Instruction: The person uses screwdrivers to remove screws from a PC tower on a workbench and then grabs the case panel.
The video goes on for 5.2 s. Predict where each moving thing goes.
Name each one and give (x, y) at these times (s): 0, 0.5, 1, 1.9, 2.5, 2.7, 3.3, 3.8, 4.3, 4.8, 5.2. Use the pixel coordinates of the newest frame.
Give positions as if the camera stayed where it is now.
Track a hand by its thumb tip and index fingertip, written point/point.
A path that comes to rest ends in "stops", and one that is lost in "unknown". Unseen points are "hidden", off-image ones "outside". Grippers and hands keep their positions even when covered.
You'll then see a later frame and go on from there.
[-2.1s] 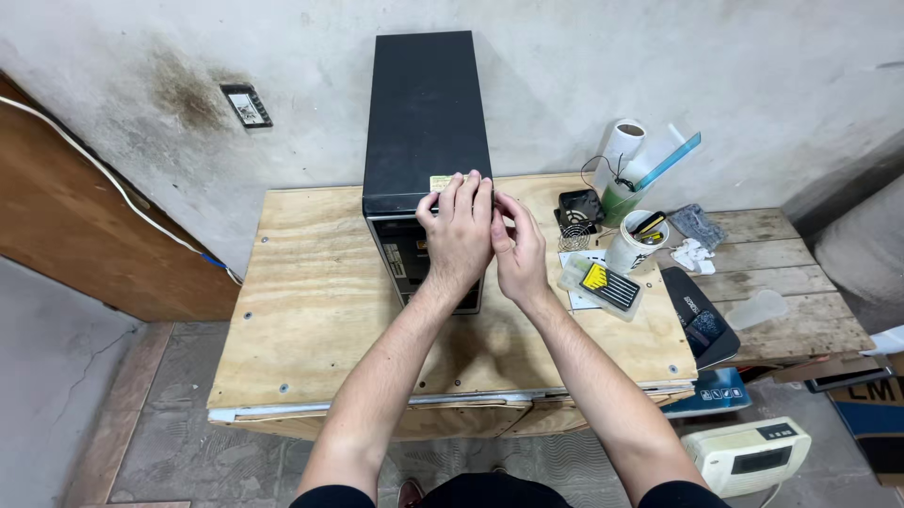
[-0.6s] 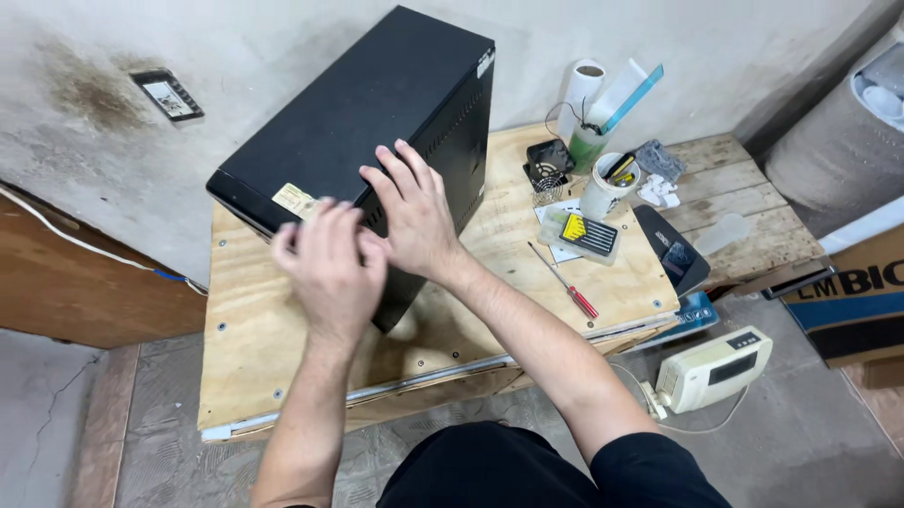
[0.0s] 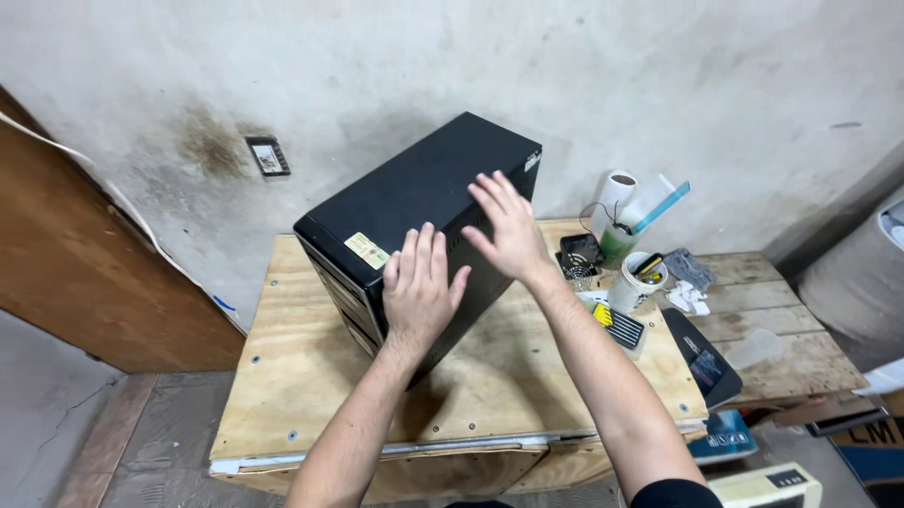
black PC tower: (421, 226) (422, 243) (418, 252) (437, 249) (446, 247) (431, 245) (432, 242) (434, 230) stops
left hand: (469, 268)/(438, 235) (415, 262)/(403, 249) (381, 256)/(359, 248) (432, 273)/(397, 239) (444, 307)/(404, 255) (404, 303)/(369, 252) (407, 318)/(374, 279) (420, 299)/(385, 260) (419, 297)/(383, 259) (415, 295)/(384, 262) (411, 297)/(384, 264)
right hand: (462, 233)/(466, 189) (460, 238)/(485, 192) (491, 256)/(500, 230) (523, 254)/(518, 241) (522, 273)/(531, 255) (482, 298)/(508, 269) (475, 312)/(481, 301) (480, 286)/(484, 277) stops

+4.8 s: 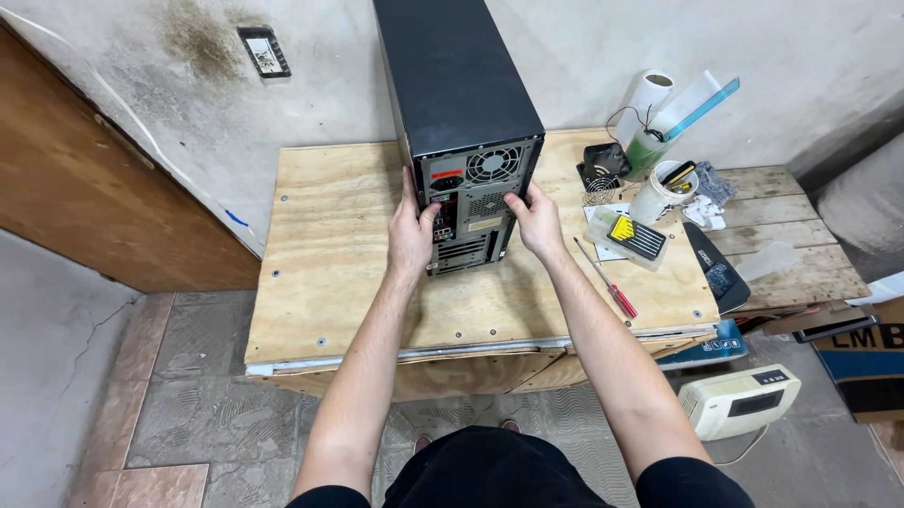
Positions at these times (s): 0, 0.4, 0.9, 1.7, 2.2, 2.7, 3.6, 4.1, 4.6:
black PC tower: (456, 130) (455, 131) (460, 138) (455, 143) (397, 163) (383, 180) stops
red-handled screwdriver: (607, 281) (607, 281) (607, 281) (607, 281) (607, 281) (607, 281) (542, 265) (449, 310) (416, 328)
left hand: (440, 202)/(406, 167) (436, 204)/(406, 169) (443, 244)/(434, 252) (447, 242)/(433, 235) (411, 263)/(393, 256) (472, 279)/(471, 273) (506, 269)/(498, 259) (394, 266)/(396, 250) (381, 255)/(386, 240)
right hand: (503, 192)/(506, 183) (507, 196)/(509, 179) (530, 249)/(524, 242) (493, 226)/(500, 204) (454, 240)/(456, 212) (512, 266)/(510, 257) (560, 294)/(560, 283) (474, 343)/(473, 319) (431, 345)/(418, 336)

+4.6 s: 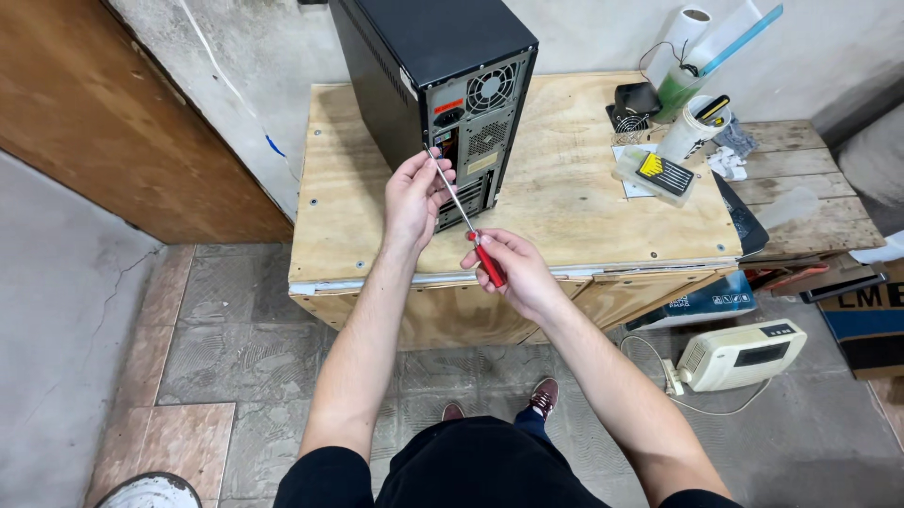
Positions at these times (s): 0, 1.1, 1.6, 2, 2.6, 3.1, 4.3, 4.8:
red-handled screwdriver: (469, 224) (470, 205) (476, 200) (473, 200) (477, 207) (482, 207) (482, 198) (491, 193)
left hand: (432, 162)/(435, 150) (437, 149)/(441, 148) (447, 163)/(449, 148) (461, 169)/(464, 168) (457, 173)/(460, 158) (415, 136)/(427, 146) (431, 145)/(432, 141) (441, 145)/(443, 147)
right hand: (484, 238)/(469, 233) (474, 235)/(482, 211) (523, 209)/(494, 204) (481, 235)/(491, 206) (498, 226)/(484, 214) (499, 236)/(492, 219) (502, 223)/(493, 208) (509, 218)/(507, 188)

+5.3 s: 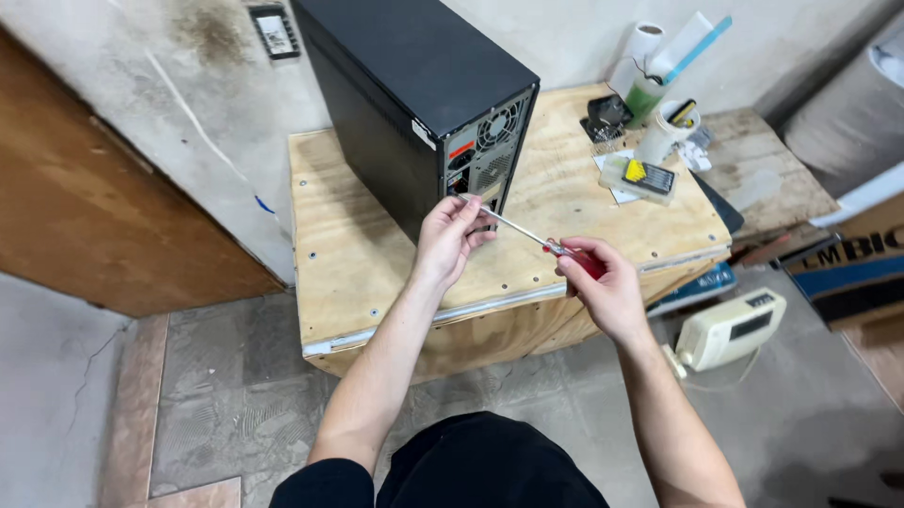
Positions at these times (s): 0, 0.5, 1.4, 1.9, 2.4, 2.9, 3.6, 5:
red-handled screwdriver: (534, 238) (522, 241) (515, 238) (514, 232) (518, 230) (524, 225) (527, 226) (520, 230)
left hand: (474, 200)/(479, 198) (468, 191)/(476, 193) (465, 187)/(473, 192) (462, 184)/(473, 186) (469, 191)/(477, 182) (481, 192)/(489, 191) (486, 192)/(499, 188) (449, 177)/(466, 169)
right hand: (559, 262)/(564, 239) (545, 264)/(549, 250) (538, 266)/(543, 252) (527, 259)/(538, 239) (561, 252)/(557, 240) (548, 259)/(572, 232) (564, 256)/(578, 235) (540, 255)/(542, 238)

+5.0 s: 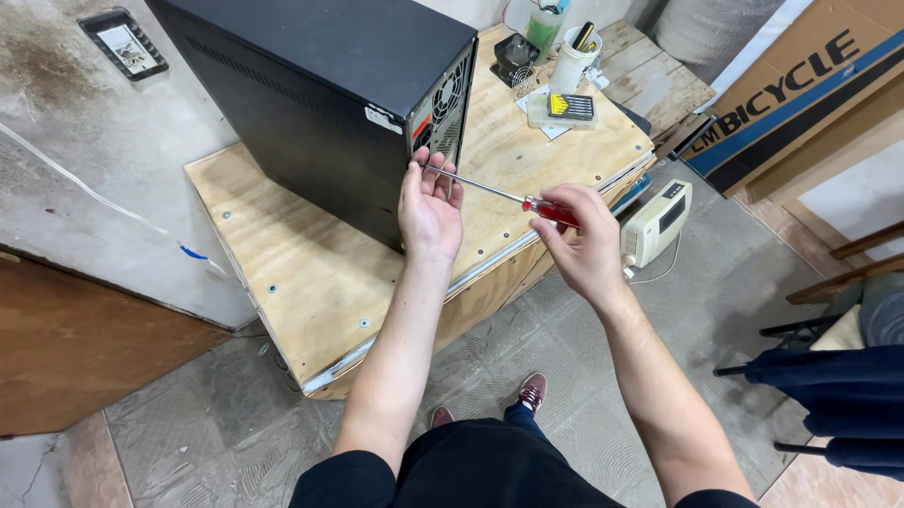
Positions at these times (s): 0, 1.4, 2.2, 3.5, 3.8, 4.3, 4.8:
red-handled screwdriver: (506, 195) (501, 198) (503, 207) (599, 225) (622, 206) (634, 177) (634, 166)
small case screw: (420, 164) (419, 164) (424, 174) (542, 205) (555, 195) hidden hidden
left hand: (411, 163)/(423, 149) (412, 160)/(425, 149) (411, 164)/(430, 148) (557, 198)/(554, 192) (572, 188)/(568, 184) (571, 149)/(570, 146) (573, 147)/(570, 144)
right hand: (538, 213)/(540, 196) (532, 215)/(527, 201) (525, 220)/(526, 204) (626, 242)/(614, 243) (650, 222)/(637, 223) (659, 187)/(648, 189) (659, 175)/(649, 178)

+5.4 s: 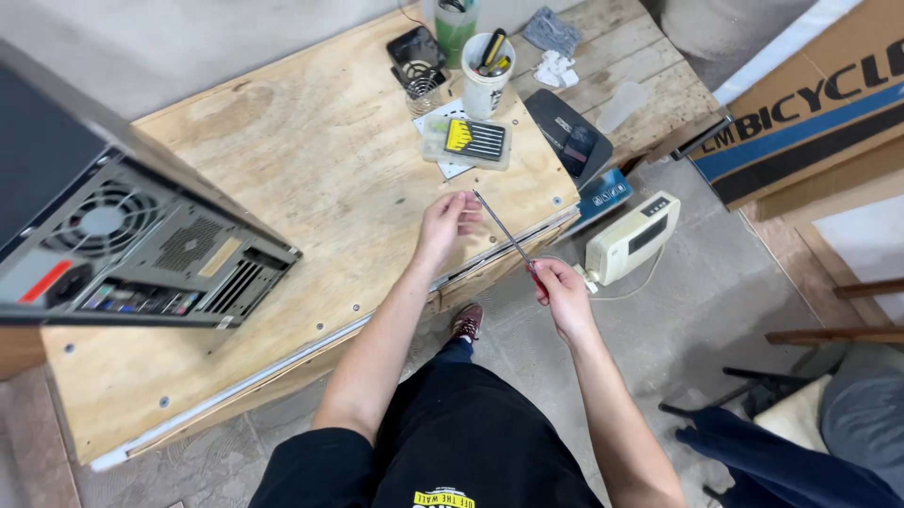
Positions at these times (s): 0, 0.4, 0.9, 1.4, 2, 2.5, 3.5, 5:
red-handled screwdriver: (514, 243) (439, 280) (345, 319) (305, 357) (290, 358) (291, 352) (298, 352) (300, 349)
left hand: (462, 196)/(474, 196) (395, 242)/(399, 231) (296, 299)/(299, 293) (261, 331)/(267, 320) (255, 322)/(259, 308) (255, 319)/(261, 303) (284, 323)/(288, 321) (279, 324)/(281, 309)
right hand: (539, 265)/(530, 262) (466, 294)/(456, 295) (365, 344)/(367, 328) (325, 380)/(329, 370) (306, 384)/(309, 377) (308, 380)/(312, 375) (304, 381)/(303, 365) (313, 372)/(330, 363)

